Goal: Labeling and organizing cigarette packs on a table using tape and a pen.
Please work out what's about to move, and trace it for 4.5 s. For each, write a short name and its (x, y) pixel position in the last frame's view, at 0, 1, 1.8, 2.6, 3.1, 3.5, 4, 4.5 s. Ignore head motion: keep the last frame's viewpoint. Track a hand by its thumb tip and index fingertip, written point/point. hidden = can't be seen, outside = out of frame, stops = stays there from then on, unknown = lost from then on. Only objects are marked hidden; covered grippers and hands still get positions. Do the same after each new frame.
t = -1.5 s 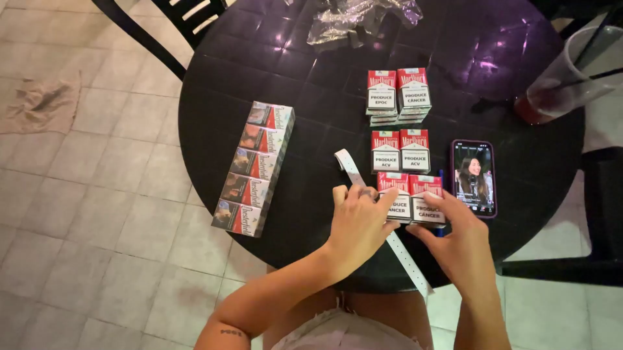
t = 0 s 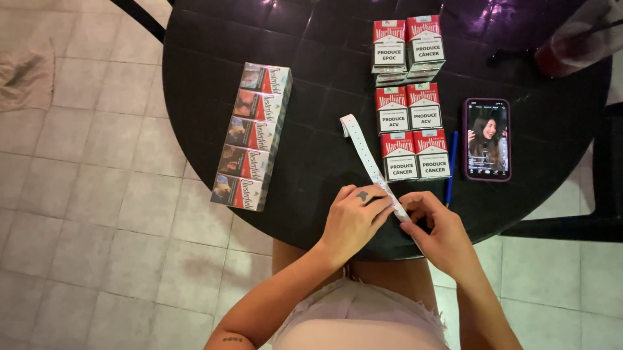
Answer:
left hand: (391, 206)/(391, 201) (394, 155)/(402, 153) (387, 208)/(391, 201) (389, 205)/(399, 202) (431, 139)/(437, 144) (412, 153)/(429, 157) (392, 207)/(391, 193) (387, 199)/(391, 198)
right hand: (401, 228)/(400, 205) (403, 231)/(400, 208) (396, 232)/(397, 201) (398, 215)/(408, 203) (395, 211)/(395, 202) (395, 212)/(394, 204) (396, 215)/(391, 208) (399, 216)/(386, 206)

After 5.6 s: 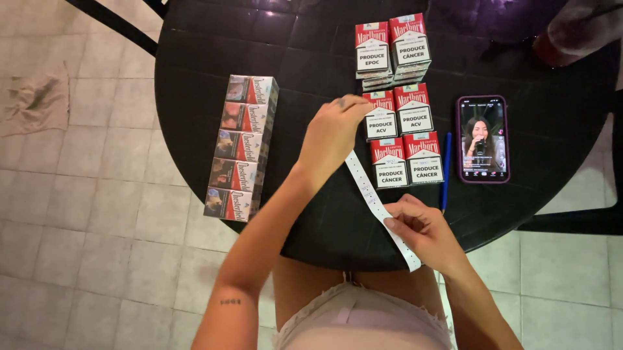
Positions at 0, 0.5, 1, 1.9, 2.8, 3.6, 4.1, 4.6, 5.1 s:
white label strip: (373, 200) (375, 200) (372, 205) (366, 204) (347, 204) stops
Marlboro pack with CÁNCER warning: (388, 162) (388, 162) (388, 162) (388, 162) (392, 165) (379, 152) (373, 110) (377, 124) (376, 137)
Marlboro pack with CÁNCER warning: (423, 158) (423, 158) (423, 158) (423, 158) (422, 158) (430, 145) (408, 104) (416, 120) (415, 127)
Marlboro pack with ACV warning: (380, 115) (380, 115) (380, 115) (380, 115) (380, 115) (380, 115) (378, 106) (377, 96) (375, 117)
Marlboro pack with ACV warning: (414, 109) (414, 109) (414, 109) (414, 109) (414, 109) (414, 109) (414, 101) (415, 93) (413, 109)
left hand: (359, 117)/(370, 115) (375, 212)/(377, 203) (375, 204)/(377, 204) (407, 105)/(406, 114) (395, 199)/(402, 152) (380, 183)/(384, 126) (377, 128)/(351, 91) (370, 145)/(342, 93) (372, 155)/(370, 115)
right hand: (386, 224)/(376, 215) (392, 224)/(374, 212) (389, 225)/(375, 207) (386, 224)/(373, 208) (417, 179)/(425, 162) (412, 162)/(447, 122) (396, 118)/(421, 95) (411, 147)/(420, 93) (399, 149)/(406, 106)

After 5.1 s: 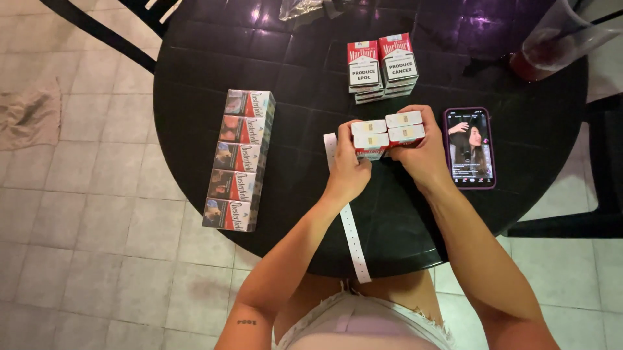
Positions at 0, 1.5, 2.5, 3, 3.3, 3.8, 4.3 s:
Marlboro pack with CÁNCER warning: (371, 145) (370, 145) (367, 145) (366, 146) (366, 146) (365, 146) (368, 72)
Marlboro pack with CÁNCER warning: (407, 137) (406, 139) (404, 139) (403, 140) (403, 140) (403, 140) (413, 79)
Marlboro pack with ACV warning: (369, 127) (369, 130) (366, 131) (366, 131) (366, 132) (366, 132) (368, 33)
Marlboro pack with ACV warning: (404, 120) (404, 122) (402, 124) (401, 125) (402, 125) (401, 125) (420, 40)
left hand: (367, 163)/(364, 125) (371, 160)/(368, 126) (365, 162)/(364, 128) (368, 160)/(363, 128) (369, 159)/(363, 127) (370, 159)/(364, 126) (379, 88)/(358, 41)
right hand: (392, 157)/(398, 116) (389, 163)/(393, 122) (387, 164)/(389, 124) (387, 164)/(390, 125) (388, 165)/(390, 125) (388, 164)/(389, 124) (405, 104)/(408, 57)

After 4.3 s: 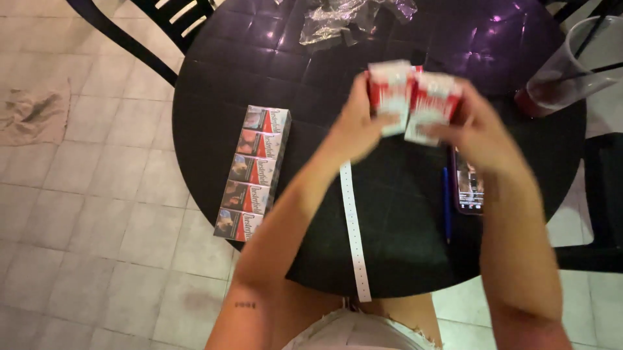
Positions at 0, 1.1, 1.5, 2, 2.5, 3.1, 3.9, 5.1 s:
Marlboro pack with CÁNCER warning: (390, 103) (380, 66) (371, 72) stops
Marlboro pack with CÁNCER warning: (431, 113) (410, 62) (409, 69) stops
Marlboro pack with ACV warning: (388, 67) (376, 88) hidden hidden hidden hidden hidden hidden
Marlboro pack with ACV warning: (438, 78) (408, 85) hidden hidden hidden hidden hidden hidden
plastic-wrapped Chesterfield carton: (253, 172) (253, 172) (253, 172) (298, 136) (313, 157) (295, 155) (316, 153) (317, 155)
left hand: (397, 118)/(379, 73) (377, 69)/(387, 78) (295, 192)/(245, 136) (310, 181)/(271, 141) (327, 171)/(286, 149) (276, 194)/(260, 189) (331, 176)/(326, 177) (288, 192)/(286, 188)
right hand: (422, 134)/(425, 92) (402, 68)/(393, 77) (387, 164)/(397, 124) (297, 168)/(325, 121) (320, 151)/(339, 134) (317, 164)/(307, 153) (320, 162)/(325, 132) (329, 180)/(325, 151)

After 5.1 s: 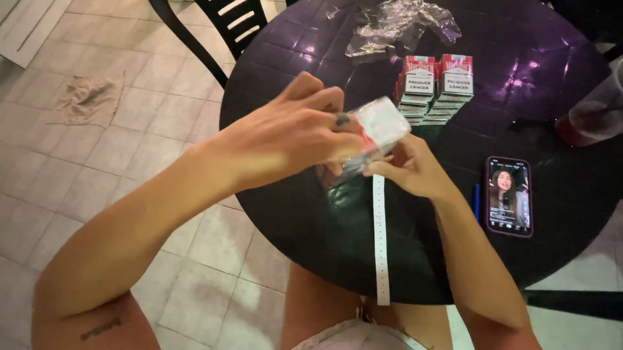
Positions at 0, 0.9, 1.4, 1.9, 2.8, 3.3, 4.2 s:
plastic-wrapped Chesterfield carton: (362, 142) (374, 143) (370, 152) (374, 161) (361, 167) (358, 171) (353, 174)
left hand: (334, 169)/(335, 163) (316, 125)/(314, 132) (359, 140)/(370, 134) (369, 164)/(366, 174) (374, 174)/(370, 184) (367, 183)/(364, 187) (323, 173)/(322, 168)
right hand: (365, 173)/(365, 145) (370, 199)/(371, 158) (364, 194)/(365, 181) (369, 177)/(390, 143) (363, 177)/(378, 143) (356, 184)/(371, 140) (354, 184)/(373, 139)

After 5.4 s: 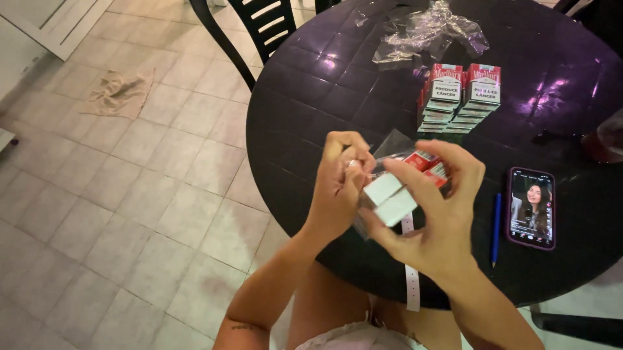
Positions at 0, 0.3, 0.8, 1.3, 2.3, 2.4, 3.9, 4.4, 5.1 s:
plastic-wrapped Chesterfield carton: (397, 190) (388, 196) (385, 193) (385, 194) (382, 191) (383, 192) (377, 202) stops
bunch of Chesterfield packs: hidden hidden (540, 155) (428, 201) (428, 201) (428, 201) (448, 181) (453, 176) (453, 176)
left hand: (358, 169)/(364, 153) (356, 168)/(361, 186) (354, 168)/(358, 187) (350, 171)/(357, 192) (353, 164)/(369, 171) (351, 175)/(368, 180) (348, 189)/(360, 196) (350, 190)/(361, 196) (345, 184)/(355, 196)
right hand: (364, 201)/(386, 165) (366, 231)/(380, 182) (533, 181)/(562, 148) (430, 207)/(455, 166) (417, 185)/(404, 186) (406, 194)/(407, 202) (450, 224)/(445, 189) (389, 224)/(373, 171) (412, 221)/(406, 219)

